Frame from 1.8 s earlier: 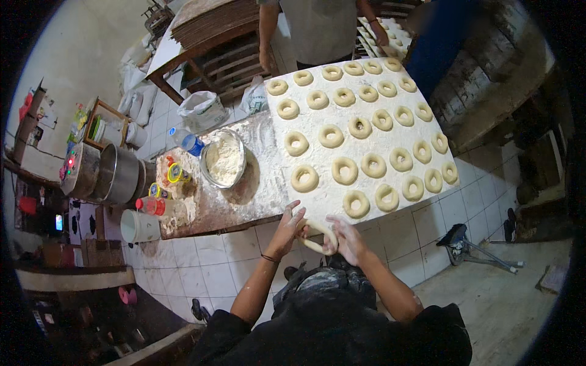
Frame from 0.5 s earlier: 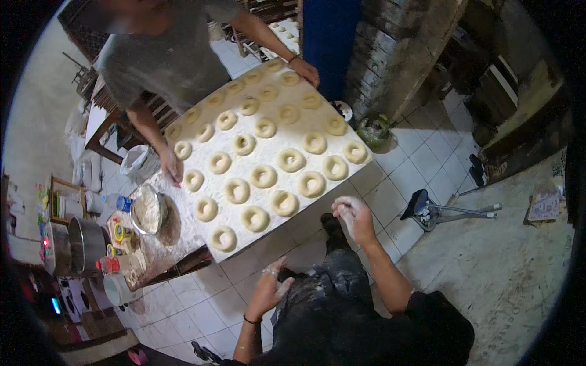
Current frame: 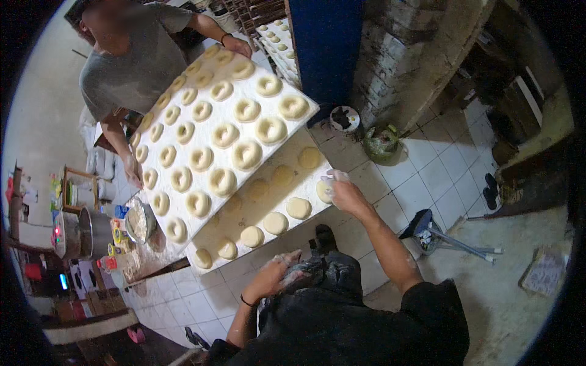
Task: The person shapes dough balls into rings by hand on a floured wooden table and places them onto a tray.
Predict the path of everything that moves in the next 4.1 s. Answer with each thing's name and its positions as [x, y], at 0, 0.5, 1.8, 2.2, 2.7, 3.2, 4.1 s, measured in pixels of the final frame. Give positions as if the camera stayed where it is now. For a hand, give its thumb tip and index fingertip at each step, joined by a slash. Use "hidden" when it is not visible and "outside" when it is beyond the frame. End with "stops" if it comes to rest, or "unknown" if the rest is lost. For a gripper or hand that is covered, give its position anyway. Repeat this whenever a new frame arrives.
pale dough piece: [325, 190] [317, 202] [164, 245] [194, 216] [324, 205] [324, 184] [324, 184]
pale dough piece: [309, 157] [309, 157] [309, 157] [309, 157] [309, 157] [309, 157] [246, 215]
left hand: [299, 274]/[297, 253] [312, 215]/[304, 197] [153, 228]/[174, 225] [179, 203]/[190, 200] [317, 189]/[318, 174] [320, 209]/[324, 194] [242, 216]/[239, 204]
right hand: [331, 191]/[328, 182] [319, 214]/[319, 198] [180, 222]/[176, 206] [222, 201]/[222, 203] [337, 199]/[336, 192] [326, 169]/[326, 155] [248, 218]/[249, 205]

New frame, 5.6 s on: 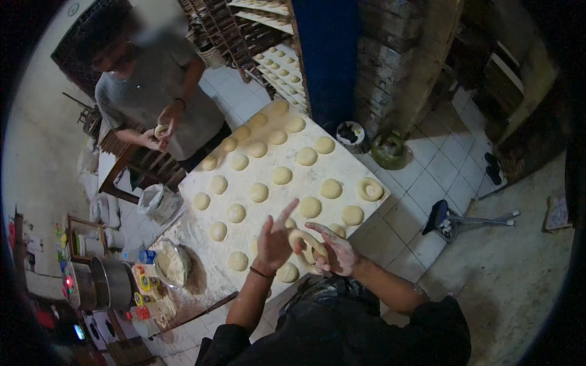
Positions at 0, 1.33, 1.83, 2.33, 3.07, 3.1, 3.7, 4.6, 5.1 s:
pale dough piece: [308, 247] [344, 167] stops
pale dough piece: [324, 145] [324, 145] [319, 150] [312, 176] [241, 285] [243, 290] [254, 310] [322, 151] [321, 143]
left hand: [272, 220]/[300, 209] [341, 185]/[337, 171] [347, 185]/[345, 172] [314, 177]/[304, 168] [208, 294]/[210, 271] [214, 297]/[221, 277] [214, 295]/[242, 294] [318, 138]/[310, 135] [323, 170]/[319, 154]
right hand: [332, 223]/[313, 216] [377, 158]/[377, 154] [322, 153]/[319, 146] [315, 181]/[311, 174] [263, 269]/[250, 261] [261, 269]/[247, 261] [257, 297]/[245, 284] [334, 133]/[336, 133] [325, 141]/[323, 137]

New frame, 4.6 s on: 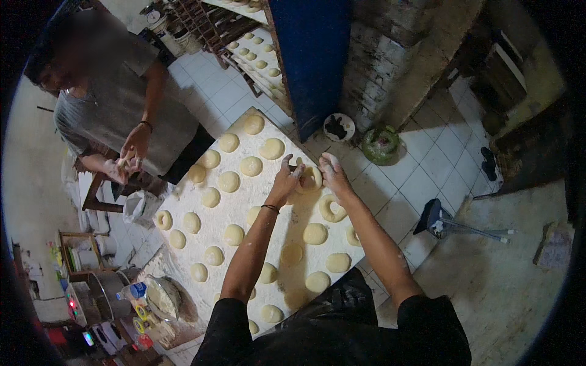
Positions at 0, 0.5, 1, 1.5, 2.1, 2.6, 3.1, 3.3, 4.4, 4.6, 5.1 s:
pale dough piece: [286, 191] [286, 191] [284, 208] [260, 318] outside [251, 336] [294, 240] [289, 200] [282, 200] stops
pale dough piece: [254, 217] [254, 217] [254, 217] [254, 217] [254, 217] [254, 217] [254, 217] [254, 217] [252, 258] [248, 301] [254, 352]
left hand: [304, 166]/[294, 157] [309, 209]/[305, 190] [289, 267]/[276, 251] [263, 320]/[246, 310] outside/[236, 357] [214, 327]/[229, 320] [274, 216]/[281, 207] [281, 194]/[267, 181] [256, 280]/[244, 269] [250, 301]/[240, 288] [249, 353]/[231, 350]
right hand: [323, 159]/[325, 154] [311, 178]/[309, 169] [292, 212]/[285, 203] [265, 307]/[252, 299] [241, 359]/[225, 353] [257, 314]/[245, 310] [307, 222]/[296, 223] [303, 185]/[301, 179] [260, 261]/[253, 247] [253, 298]/[250, 286] [263, 348]/[254, 340]

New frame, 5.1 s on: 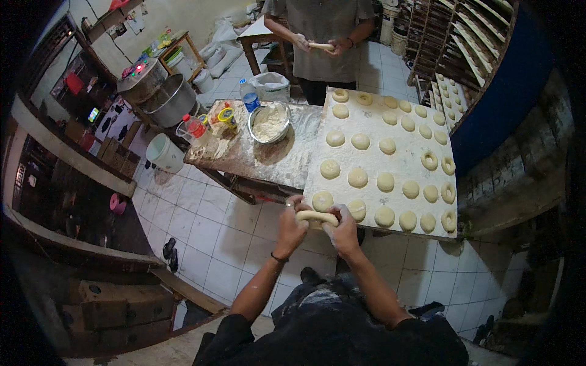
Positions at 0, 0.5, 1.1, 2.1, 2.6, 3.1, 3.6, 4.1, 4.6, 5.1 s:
pale dough piece: [317, 218] [336, 210] [409, 172] [408, 154] stops
pale dough piece: [410, 188] [410, 188] hidden [411, 197] [379, 191] [313, 224] [354, 243] [398, 215] [412, 187] [410, 185]
left hand: [305, 216]/[300, 196] [302, 177]/[325, 177] [388, 150]/[400, 154] [407, 176]/[409, 163] [379, 199]/[375, 183] [291, 218]/[301, 204] [331, 215]/[350, 219] [394, 199]/[404, 214] [402, 192]/[404, 175] [401, 202]/[407, 189]
right hand: [322, 225]/[324, 211] [364, 199]/[347, 188] [428, 170]/[424, 169] [408, 203]/[411, 198] [380, 196]/[379, 187] [330, 223]/[327, 209] [378, 224]/[365, 209] [408, 207]/[400, 207] [429, 196]/[432, 187] [427, 204]/[430, 198]

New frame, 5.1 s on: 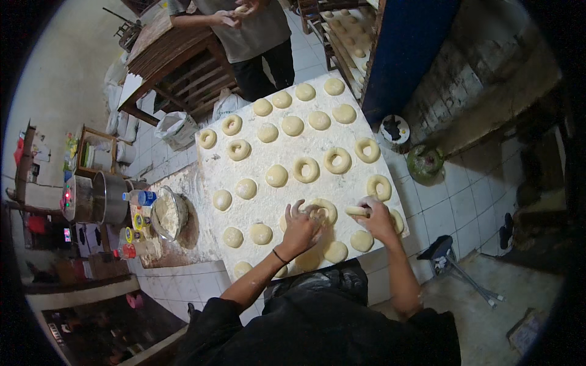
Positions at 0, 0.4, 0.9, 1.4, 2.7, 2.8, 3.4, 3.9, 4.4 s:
pale dough piece: [357, 211] [291, 229] [215, 291] [215, 324] [357, 217] [354, 198] [349, 201] stops
pale dough piece: [362, 241] [362, 241] [362, 241] [362, 241] [362, 241] [362, 241] [365, 250] [263, 280] [202, 308]
left hand: [322, 230]/[322, 213] [291, 232]/[285, 218] [210, 299]/[200, 287] [191, 326]/[202, 310] [351, 200]/[343, 187] [354, 193]/[344, 175] [350, 227]/[348, 210] [270, 285]/[258, 267] [194, 315]/[191, 297]
right hand: [355, 217]/[357, 205] [298, 230]/[296, 217] [222, 283]/[215, 275] [209, 302]/[200, 299] [367, 209]/[365, 199] [368, 201]/[371, 188] [366, 255]/[366, 246] [273, 276]/[271, 265] [215, 299]/[210, 289]

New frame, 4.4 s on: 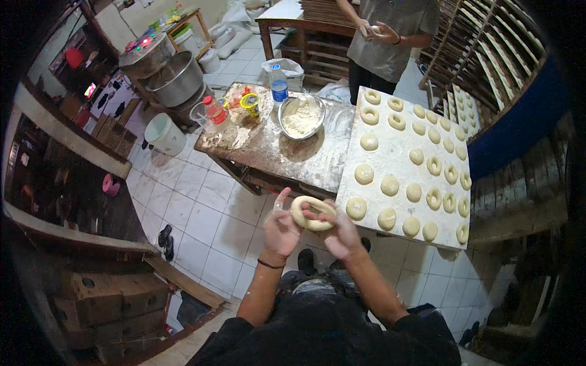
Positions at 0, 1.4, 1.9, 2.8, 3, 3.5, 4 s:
pale dough piece: [313, 213] [453, 235] [459, 230] [447, 231] stops
pale dough piece: [429, 231] hidden hidden hidden [430, 230] [417, 239] [368, 247]
left hand: [297, 216]/[303, 195] [446, 213]/[452, 222] [458, 207]/[461, 216] [429, 243]/[437, 234] [429, 231]/[436, 221] [415, 240]/[411, 226] [370, 252]/[363, 233]
right hand: [330, 212]/[327, 200] [465, 242]/[462, 237] [465, 239]/[462, 234] [464, 248]/[461, 245] [438, 233]/[439, 226] [416, 245]/[416, 235] [367, 245]/[365, 235]

